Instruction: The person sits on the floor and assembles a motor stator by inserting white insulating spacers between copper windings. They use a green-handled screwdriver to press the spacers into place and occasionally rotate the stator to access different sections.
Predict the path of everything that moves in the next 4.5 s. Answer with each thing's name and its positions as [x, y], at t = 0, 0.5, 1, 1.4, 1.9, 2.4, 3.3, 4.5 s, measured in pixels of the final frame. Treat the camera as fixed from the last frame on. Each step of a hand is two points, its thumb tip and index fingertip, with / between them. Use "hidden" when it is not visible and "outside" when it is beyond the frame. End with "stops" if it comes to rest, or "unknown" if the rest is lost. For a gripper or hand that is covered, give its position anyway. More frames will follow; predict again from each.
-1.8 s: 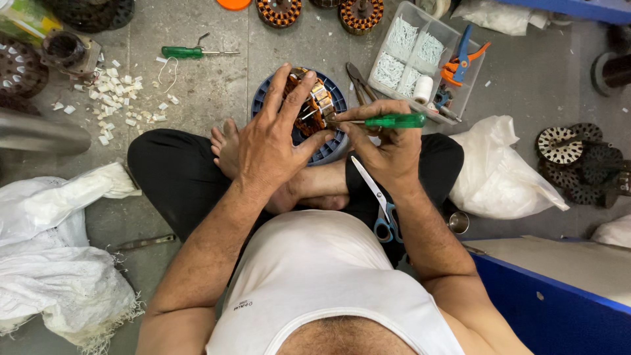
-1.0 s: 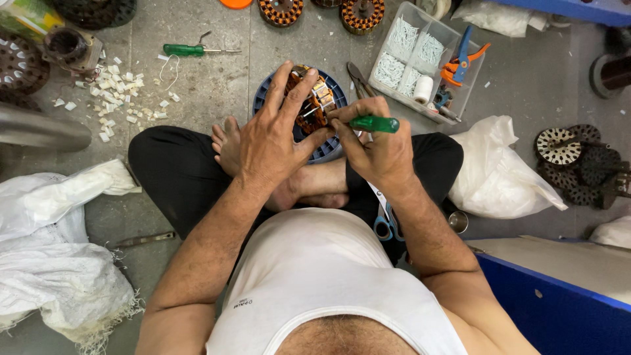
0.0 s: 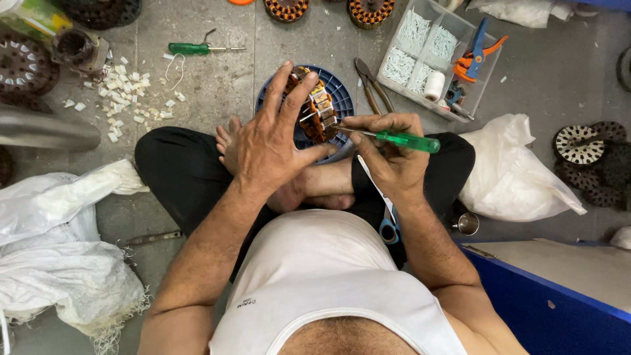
green-handled screwdriver: [388, 137] [384, 126] [362, 122] [327, 127] [359, 105] [381, 114] [383, 117] [346, 94]
left hand: [332, 153]/[309, 78] [330, 139]/[300, 63] [326, 141]/[301, 63] [323, 135]/[302, 63] [316, 128]/[303, 64] [313, 125]/[307, 66] [304, 123]/[307, 75] [325, 146]/[305, 70]
right hand: [356, 136]/[376, 126] [354, 129]/[380, 111] [338, 124]/[361, 107] [317, 128]/[321, 110] [339, 113]/[351, 93] [353, 118]/[382, 102] [353, 116]/[382, 105] [325, 105]/[345, 76]

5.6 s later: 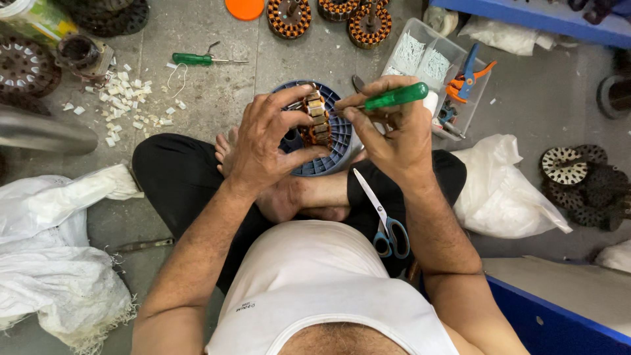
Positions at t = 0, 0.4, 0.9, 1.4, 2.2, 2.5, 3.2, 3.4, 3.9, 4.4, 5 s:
green-handled screwdriver: hidden [429, 93] [453, 108] [471, 92] [488, 84] [404, 100] [396, 117] stops
small white insulating spacer: hidden hidden hidden hidden hidden hidden hidden hidden [361, 199] [353, 198] [353, 177]
left hand: [325, 156]/[309, 120] [326, 163]/[305, 134] [326, 163]/[304, 140] [325, 165]/[307, 140] [324, 156]/[310, 126] [323, 161]/[307, 125] [308, 164]/[286, 138] [301, 162]/[282, 147] [351, 199]/[352, 192] [345, 204]/[341, 196] [343, 185]/[340, 177]
right hand: [351, 110]/[372, 87] [337, 117]/[358, 88] [340, 119]/[359, 103] [344, 104]/[362, 75] [376, 102]/[393, 79] [389, 119]/[389, 101] [369, 136]/[368, 133] [373, 137]/[374, 133] [372, 200]/[376, 196] [362, 207]/[359, 193] [356, 182]/[357, 172]

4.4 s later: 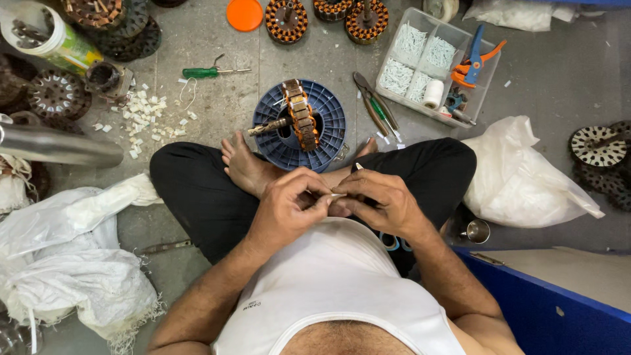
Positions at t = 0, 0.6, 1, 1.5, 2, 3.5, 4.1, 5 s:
copper-wound motor stator: [301, 116] [301, 116] [304, 122] [305, 122] [304, 122] [302, 124] [300, 126] [300, 130]
small white insulating spacer: [335, 194] [331, 173] [318, 126] [317, 122] [312, 122] [311, 129] [309, 129] [305, 133]
left hand: [327, 201]/[323, 193] [321, 181]/[317, 173] [298, 131]/[287, 90] [294, 133]/[291, 92] [293, 134]/[294, 96] [295, 137]/[293, 99] [292, 140]/[291, 101] [290, 143]/[290, 106]
right hand: [346, 203]/[340, 189] [335, 178]/[335, 167] [324, 135]/[324, 122] [322, 132]/[325, 119] [318, 129]/[319, 120] [315, 129]/[315, 119] [315, 129]/[315, 120] [309, 131]/[314, 120]

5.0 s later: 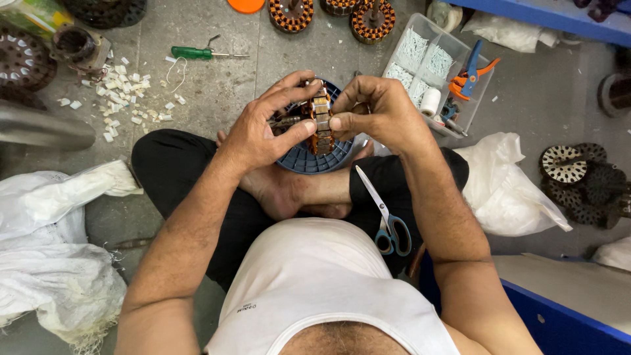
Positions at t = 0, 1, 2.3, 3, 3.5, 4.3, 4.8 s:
green-handled screwdriver: hidden [379, 108] [422, 104] [406, 119] [367, 125] [407, 120] [379, 127]
left hand: [312, 131]/[316, 92] [327, 151]/[306, 69] [316, 120]/[314, 71] [314, 117]/[316, 72] [314, 117]/[316, 72] [314, 116]/[317, 69] [314, 120]/[321, 74]
right hand: [333, 121]/[339, 109] [381, 135]/[388, 121] [393, 109]/[411, 95] [377, 111]/[399, 105] [335, 118]/[337, 108] [381, 118]/[383, 107] [351, 123]/[376, 109]

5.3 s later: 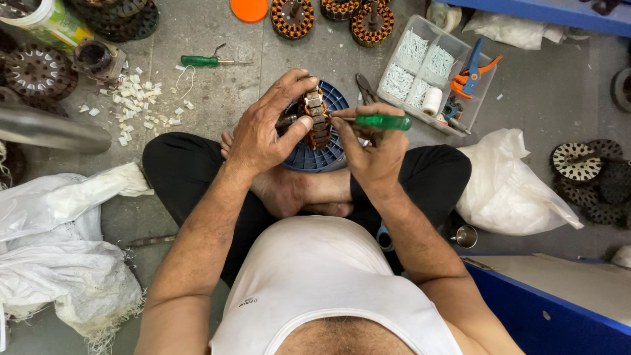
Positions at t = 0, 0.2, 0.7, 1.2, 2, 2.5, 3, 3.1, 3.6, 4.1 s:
copper-wound motor stator: [317, 115] [317, 115] [317, 116] [316, 117] [315, 113] [308, 118] [308, 117] [309, 117] [307, 117] [296, 131]
green-handled screwdriver: [367, 120] [371, 111] [380, 129] [379, 136] [374, 128] [352, 97] [345, 92] [340, 91] [324, 95] [285, 116]
left hand: [308, 125]/[312, 83] [308, 124]/[314, 83] [306, 123]/[314, 84] [305, 124]/[312, 84] [315, 131]/[311, 80] [325, 149]/[310, 82] stops
right hand: [339, 120]/[363, 110] [341, 117]/[365, 102] [347, 126]/[374, 117] [346, 130]/[372, 124] [343, 121]/[360, 116] [323, 107]/[325, 103] [320, 101]/[328, 81] [316, 101]/[325, 81] [301, 105]/[314, 84] [295, 117]/[295, 100]

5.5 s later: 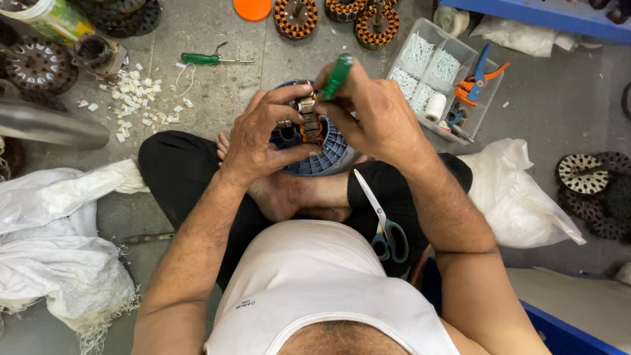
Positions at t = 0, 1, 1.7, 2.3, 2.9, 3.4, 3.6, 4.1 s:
copper-wound motor stator: [309, 120] [306, 119] [309, 118] [311, 117] [310, 114] [316, 112] [316, 109] [322, 107]
green-handled screwdriver: [330, 87] [350, 67] [358, 103] [360, 116] [374, 99] [392, 105] [387, 108] [379, 122]
left hand: [319, 153]/[300, 117] [313, 155]/[297, 123] [316, 154]/[304, 124] [315, 150]/[301, 125] [316, 150]/[302, 123] [320, 149]/[301, 110] [318, 152]/[297, 106] [322, 154]/[312, 85]
right hand: [321, 107]/[328, 79] [328, 93]/[341, 58] [333, 111]/[352, 93] [333, 115]/[352, 103] [347, 104]/[365, 87] [401, 123]/[398, 106] [398, 123]/[395, 109] [395, 122]/[396, 121]

